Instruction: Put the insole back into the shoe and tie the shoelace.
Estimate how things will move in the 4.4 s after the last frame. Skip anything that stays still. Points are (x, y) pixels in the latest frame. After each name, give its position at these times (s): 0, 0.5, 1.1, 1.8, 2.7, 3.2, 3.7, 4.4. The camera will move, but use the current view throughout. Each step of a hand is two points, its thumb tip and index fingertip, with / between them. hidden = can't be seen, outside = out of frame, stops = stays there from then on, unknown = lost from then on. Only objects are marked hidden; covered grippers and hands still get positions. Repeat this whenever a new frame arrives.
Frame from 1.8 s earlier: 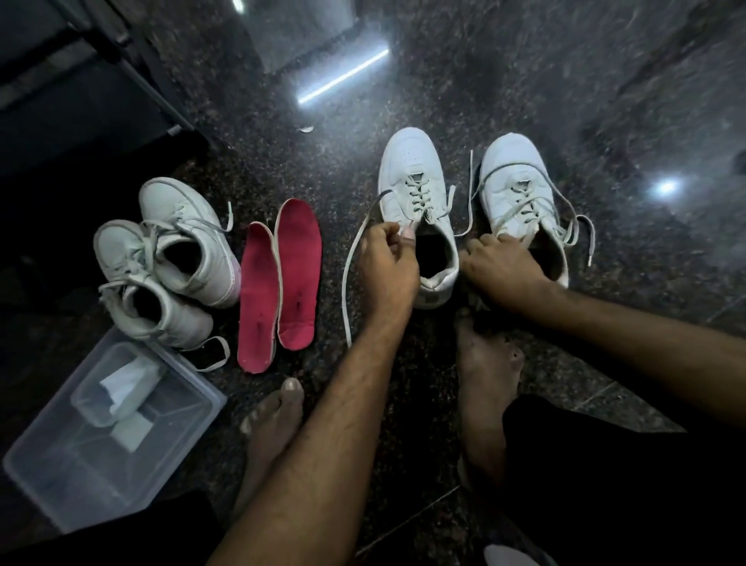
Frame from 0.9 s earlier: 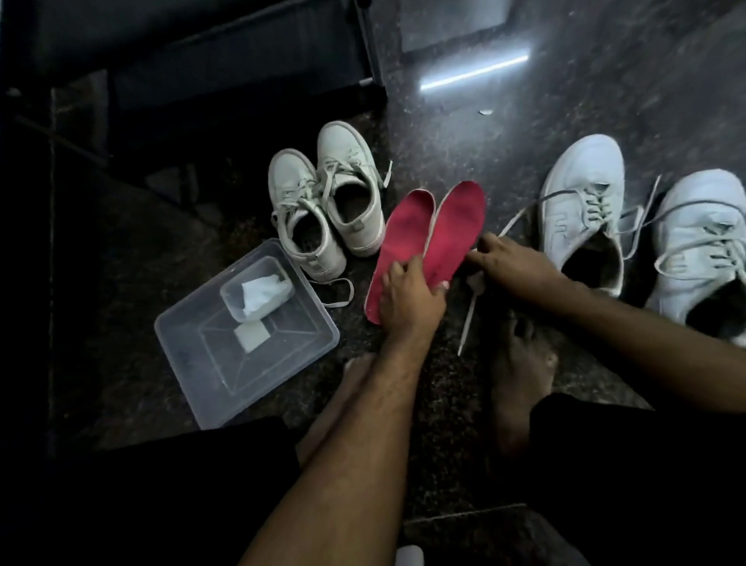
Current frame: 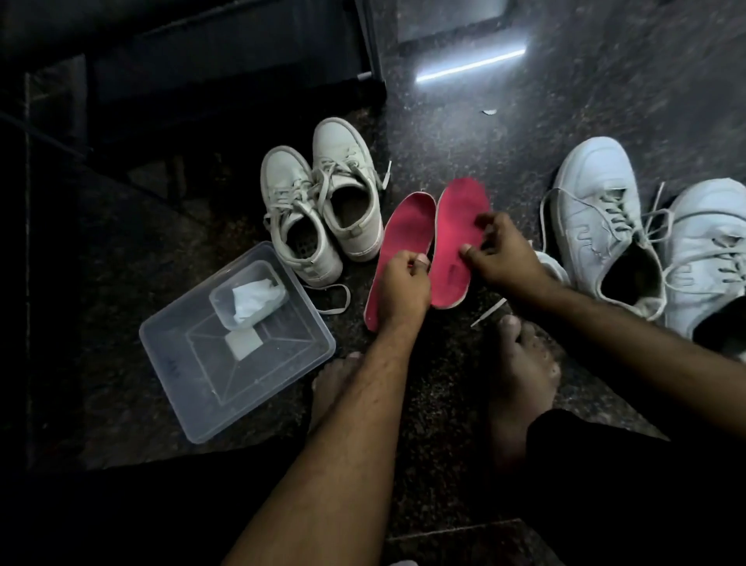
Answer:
red insole: (458, 242) (407, 229) (504, 177) (533, 259) (505, 281) (511, 298) (477, 283) (488, 256)
cream high-top sneaker: (347, 189) (344, 177) (441, 161) (432, 229) (433, 220) (435, 222) (437, 227) (446, 236)
left hand: (423, 254)/(425, 263) (366, 229)/(350, 216) (443, 236)/(446, 233) (473, 270)/(469, 273) (444, 230)/(437, 224) (449, 222)/(430, 217) (455, 228)/(441, 226) (469, 228)/(456, 223)
right hand: (462, 247)/(477, 221) (423, 233)/(408, 208) (528, 186)/(515, 154) (540, 246)/(528, 228) (498, 252)/(479, 256) (502, 270)/(473, 254) (464, 261)/(478, 244) (516, 295)/(484, 278)

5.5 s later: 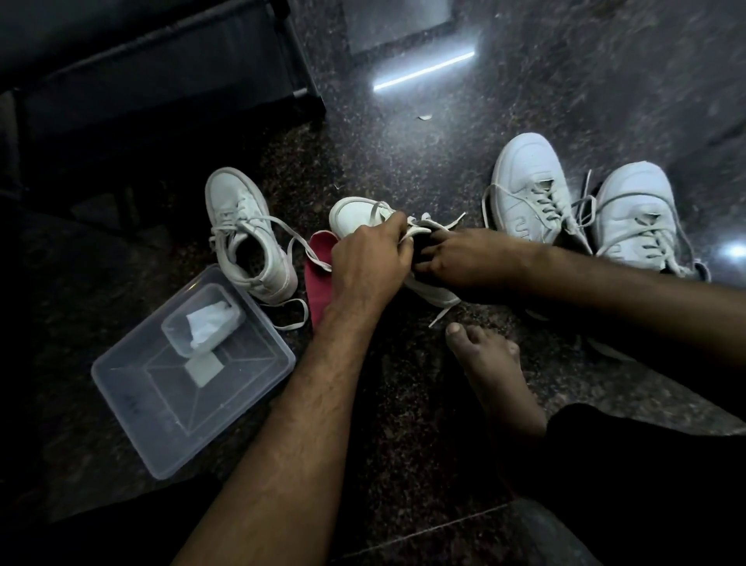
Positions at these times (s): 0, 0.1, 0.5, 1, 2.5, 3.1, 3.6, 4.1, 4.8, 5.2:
red insole: (317, 286) (317, 286) (317, 286) (317, 286) (317, 286) (317, 286) (317, 286) (317, 286) (303, 302) (356, 274)
cream high-top sneaker: (396, 239) (397, 239) (397, 240) (401, 236) (409, 245) (409, 247) (412, 225) (406, 195) (403, 188) (403, 188)
left hand: (409, 234)/(400, 232) (408, 233)/(399, 231) (408, 233)/(398, 230) (414, 233)/(404, 231) (413, 235)/(404, 238) (414, 236)/(404, 239) (398, 215)/(388, 223) (349, 244)/(348, 237) (281, 268)/(257, 255) (293, 263)/(293, 254)
right hand: (434, 278)/(424, 275) (459, 292)/(423, 275) (435, 270)/(432, 267) (453, 364)/(456, 340) (447, 280)/(450, 280) (448, 276)/(447, 278) (426, 296)/(421, 270) (424, 234)/(419, 224) (324, 339)/(318, 315) (357, 267)/(369, 259)

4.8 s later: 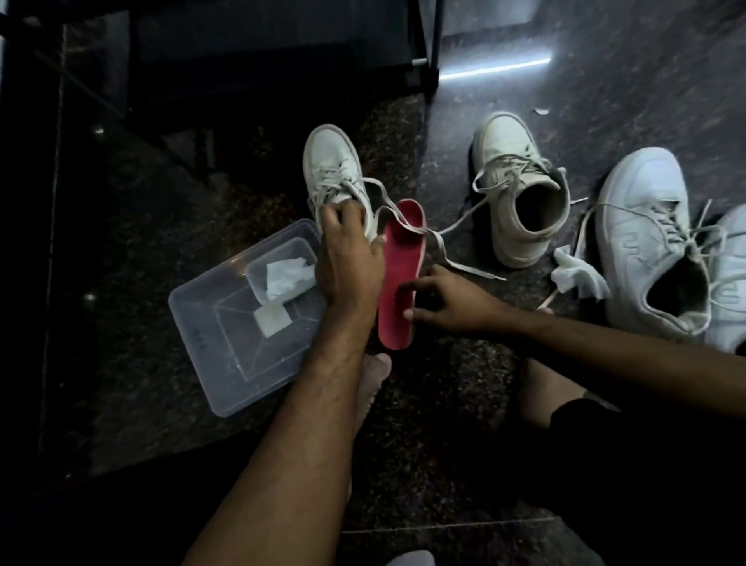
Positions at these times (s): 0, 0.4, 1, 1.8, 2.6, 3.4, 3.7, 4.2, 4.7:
red insole: (400, 274) (471, 257) (570, 233) (524, 267) (473, 266) (469, 278) (485, 288) (472, 284) (474, 278)
cream high-top sneaker: (338, 187) (360, 191) (428, 203) (424, 198) (433, 197) (439, 208) stops
left hand: (380, 236)/(361, 218) (393, 234)/(392, 225) (449, 234)/(447, 240) (426, 212)/(422, 210) (430, 197)/(429, 197) (445, 207)/(442, 208) (447, 209)/(446, 209) stops
right hand: (405, 316)/(399, 291) (459, 251)/(470, 245) (549, 213)/(520, 219) (540, 283)/(505, 251) (493, 251)/(461, 246) (493, 247)/(495, 249) (492, 249)/(482, 238) (495, 266)/(496, 262) (478, 247)/(488, 249)

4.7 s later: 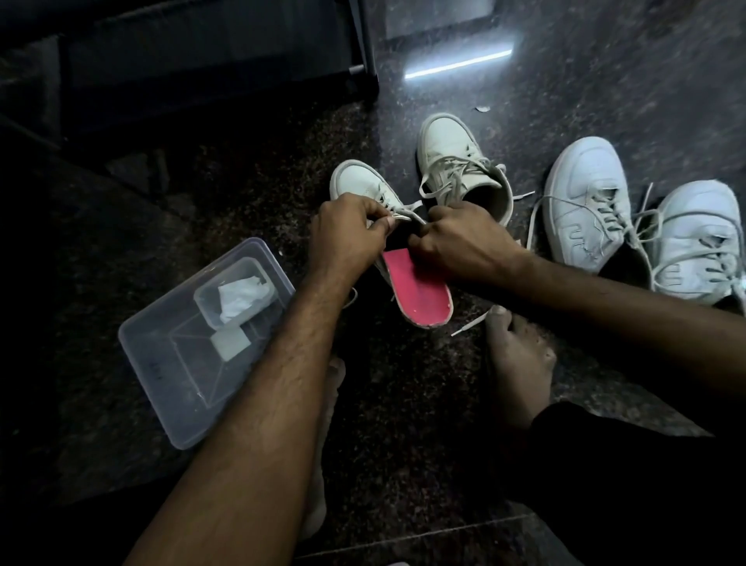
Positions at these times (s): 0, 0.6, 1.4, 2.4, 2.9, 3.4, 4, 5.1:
red insole: (417, 285) (454, 314) hidden hidden hidden (421, 271) hidden hidden
cream high-top sneaker: (384, 215) (382, 218) (378, 227) (381, 237) (392, 239) (397, 240) (401, 241) (403, 244)
left hand: (393, 215)/(389, 214) (398, 214)/(392, 215) (396, 217)/(387, 219) (405, 227)/(398, 225) (410, 227)/(404, 226) (413, 226)/(406, 228) (416, 230)/(409, 229) (421, 235)/(415, 235)
right hand: (422, 252)/(435, 253) (399, 282)/(414, 266) (399, 260)/(393, 238) (419, 256)/(408, 244) (430, 277)/(422, 274) (465, 271)/(440, 259) (440, 269)/(444, 275) (435, 267)/(432, 264)

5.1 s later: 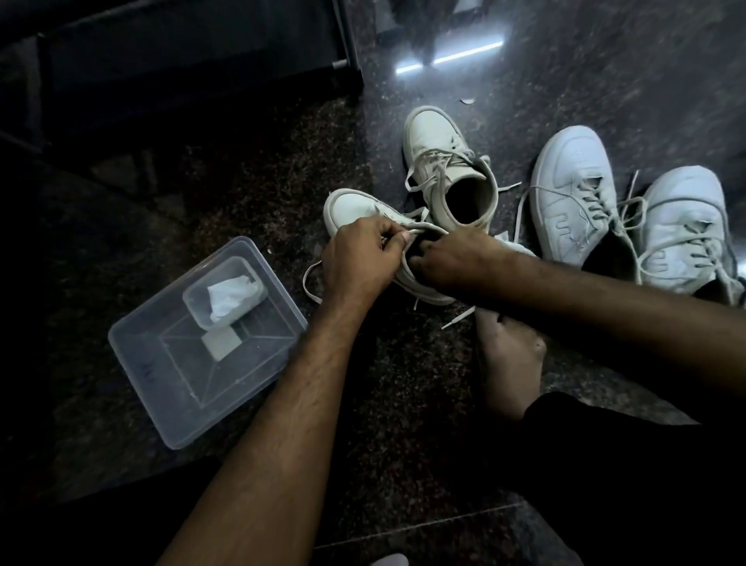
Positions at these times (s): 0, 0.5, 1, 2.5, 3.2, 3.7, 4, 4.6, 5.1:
cream high-top sneaker: (389, 239) (388, 239) (388, 235) (384, 241) (402, 243) (401, 239) (403, 238) (407, 241) (411, 242)
left hand: (407, 229)/(401, 229) (405, 229)/(401, 230) (398, 237)/(398, 237) (397, 234)/(393, 234) (412, 239)/(410, 238) (412, 235)/(408, 235) (414, 233)/(410, 235) (421, 236)/(416, 237) (424, 235)/(419, 237)
right hand: (422, 261)/(419, 258) (414, 255)/(420, 254) (433, 257)/(433, 259) (439, 249)/(441, 245) (438, 269)/(442, 263) (450, 256)/(452, 263) (452, 262)/(459, 268) (455, 271)/(448, 269) (449, 264)/(454, 267)

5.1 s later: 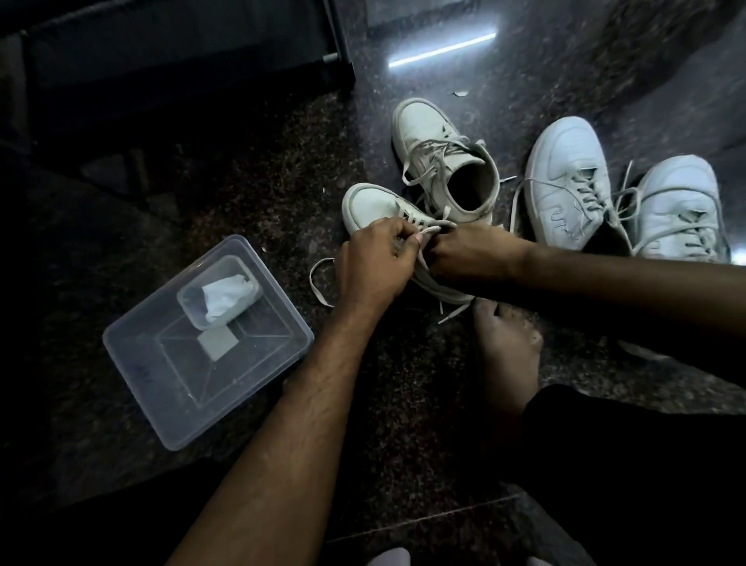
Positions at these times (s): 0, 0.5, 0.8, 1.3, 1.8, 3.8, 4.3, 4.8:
right hand: (444, 258)/(449, 261) (440, 250)/(440, 241) (433, 253)/(437, 258) (436, 245)/(436, 228) (441, 247)/(441, 247) (431, 271)/(427, 272) (438, 265)/(438, 269) (459, 258)/(447, 260)

